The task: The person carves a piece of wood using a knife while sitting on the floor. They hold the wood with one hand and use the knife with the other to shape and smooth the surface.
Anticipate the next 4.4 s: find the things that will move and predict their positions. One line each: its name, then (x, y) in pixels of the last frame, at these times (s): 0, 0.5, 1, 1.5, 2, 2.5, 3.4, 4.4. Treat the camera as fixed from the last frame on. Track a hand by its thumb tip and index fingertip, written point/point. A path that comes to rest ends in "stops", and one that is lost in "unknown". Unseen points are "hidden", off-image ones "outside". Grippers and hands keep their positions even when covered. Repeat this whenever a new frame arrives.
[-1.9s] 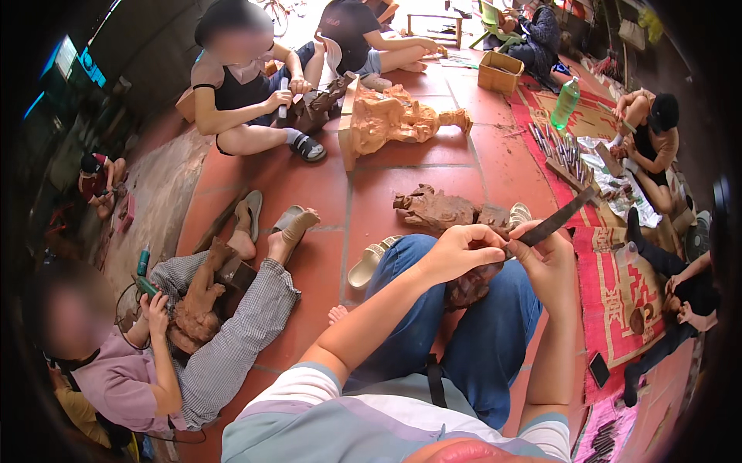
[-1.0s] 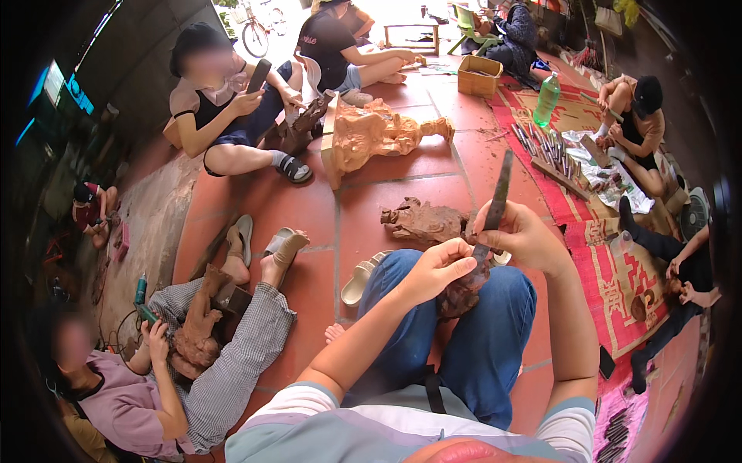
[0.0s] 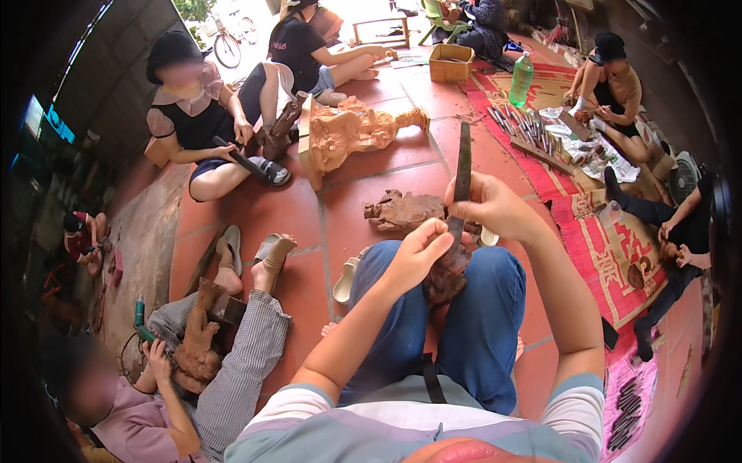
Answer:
flat steel carving knife: (463, 183) (457, 183) (438, 182) (438, 180) (424, 186) (435, 186) (562, 220) (479, 224)
left hand: (450, 230)/(454, 235) (446, 230)/(452, 235) (436, 235)/(445, 237) (438, 226)/(447, 231) (434, 234)/(445, 237) (437, 231)/(444, 232) (468, 342)/(484, 337) (425, 252)/(442, 216)
right hand: (452, 207)/(449, 200) (448, 206)/(445, 199) (436, 216)/(434, 204) (432, 209)/(431, 199) (428, 220)/(429, 210) (432, 218)/(435, 208) (547, 215)/(544, 206) (455, 250)/(455, 239)

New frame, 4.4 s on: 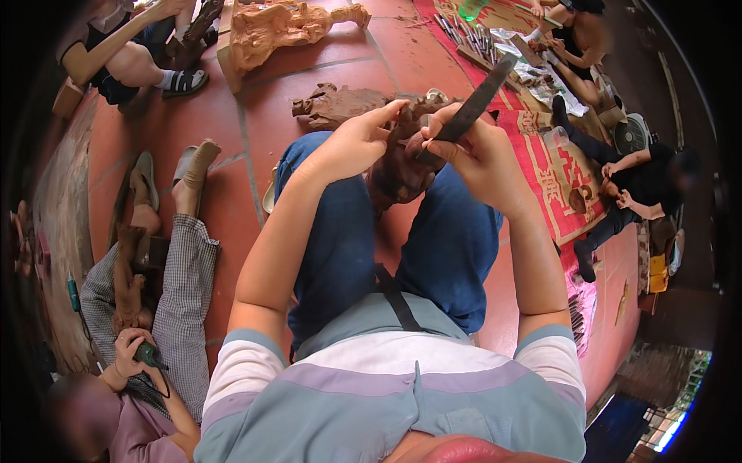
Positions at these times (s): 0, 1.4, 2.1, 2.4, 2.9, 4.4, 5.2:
flat steel carving knife: (466, 115) (468, 190) (462, 180) (448, 188) hidden (471, 198) (485, 170)
left hand: (382, 145)/(401, 106) (452, 278)/(439, 261) (281, 459)/(266, 458) (293, 460)/(301, 444) outside (378, 73)/(415, 102) (367, 70)/(414, 103)
right hand: (434, 141)/(434, 129) (439, 190)/(428, 192) (444, 177)/(434, 179) (436, 185)/(429, 188) (422, 188)/(415, 190) (446, 181)/(445, 190) (448, 180)/(453, 185)

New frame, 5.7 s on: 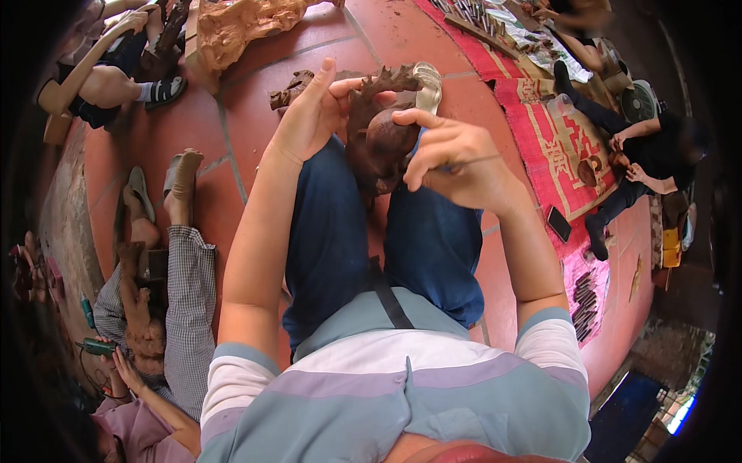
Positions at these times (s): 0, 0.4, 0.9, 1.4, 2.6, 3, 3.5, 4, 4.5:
flat steel carving knife: (454, 164) (453, 154) (426, 166) (425, 184) (459, 192) (467, 169) (453, 178) (472, 161) (462, 189)
left hand: (325, 58)/(381, 82) (324, 63)/(379, 85) (339, 63)/(384, 86) (346, 67)/(386, 82) (503, 461)/outside (491, 443)/outside (505, 456)/outside (506, 389)/(519, 408) (459, 279)/(475, 244)
right hand: (422, 173)/(420, 184) (416, 170)/(411, 175) (408, 170)/(398, 177) (398, 176)/(390, 182) (431, 177)/(432, 186) (428, 176)/(436, 186) (430, 172)/(437, 184) (426, 172)/(434, 178) (426, 182)/(423, 185)

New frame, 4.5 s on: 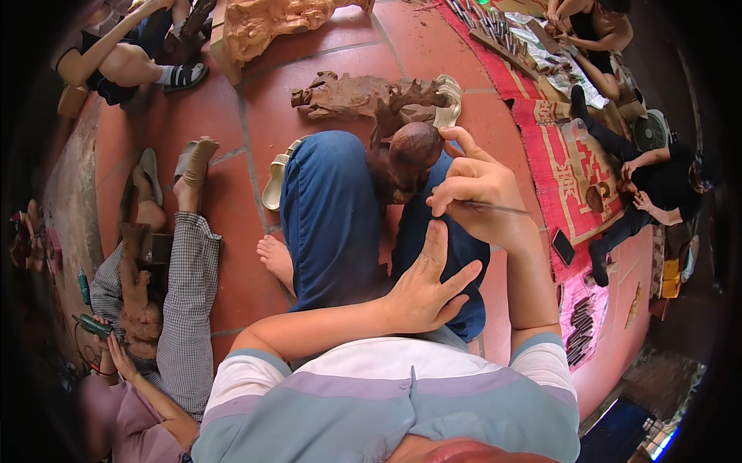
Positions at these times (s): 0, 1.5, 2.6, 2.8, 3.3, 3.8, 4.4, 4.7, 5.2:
flat steel carving knife: (478, 205) (465, 168) (527, 167) (551, 189) (514, 211) (472, 219) (465, 224) (480, 209) (466, 204)
dark brown wooden figurine with round head and branches: (406, 150) (389, 157) (402, 150) (403, 154) (389, 161) (394, 154) stops
left hand: (464, 292)/(485, 259) (467, 275)/(484, 229) (404, 169)/(409, 105) (411, 142)/(405, 67) (390, 161)/(345, 118) (437, 253)/(429, 193) (444, 265)/(415, 199) (455, 263)/(439, 194) (458, 261)/(429, 192)
right hand: (443, 194)/(441, 197) (423, 172)/(422, 172) (505, 153)/(515, 136) (541, 181)/(547, 165) (497, 211)/(505, 202) (446, 205)/(449, 207) (439, 208)/(444, 214) (462, 201)/(467, 205) (451, 193)/(455, 197)

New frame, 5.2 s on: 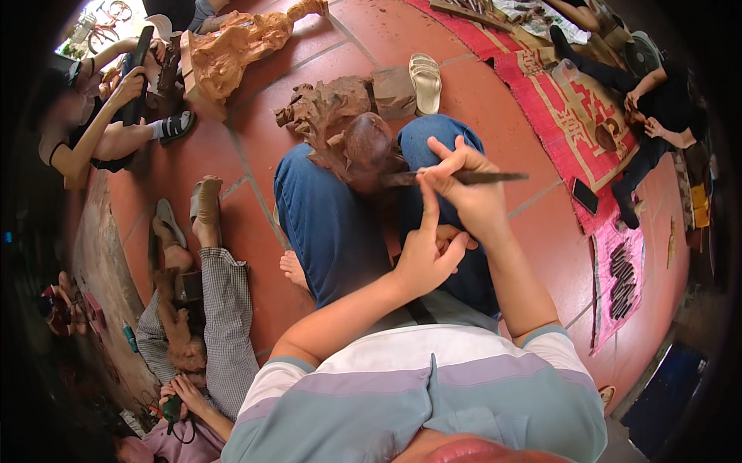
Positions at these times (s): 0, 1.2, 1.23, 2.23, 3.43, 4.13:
flat steel carving knife: (454, 178) (479, 153) (479, 156) (480, 167) (325, 243) (333, 217)
left hand: (462, 238)/(415, 175) (475, 230)/(437, 156) (475, 230)/(439, 155) (468, 235)/(439, 164) (359, 231)/(355, 196) (331, 212)/(295, 162)
right hand: (434, 171)/(440, 175) (456, 145)/(465, 151) (459, 144)/(469, 150) (463, 155)/(468, 163) (254, 308)/(279, 282) (271, 260)/(296, 255)

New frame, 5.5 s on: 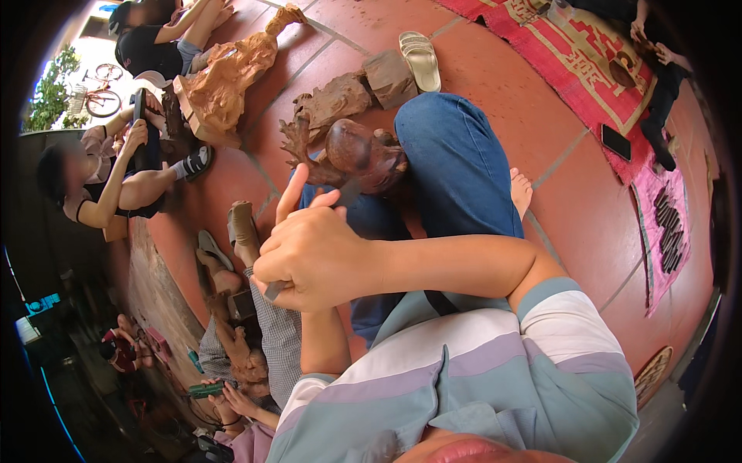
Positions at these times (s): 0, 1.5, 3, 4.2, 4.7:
flat steel carving knife: (313, 235) (373, 201) (387, 222) (391, 224) (381, 210)
left hand: (336, 216)/(293, 181) (316, 192)/(364, 184) (331, 192)/(365, 191) (335, 196)/(367, 197) (335, 193)/(367, 180)
right hand: (273, 286)/(281, 279) (374, 222)/(350, 205) (392, 249)/(386, 245) (403, 247)/(389, 243) (391, 240)/(385, 230)

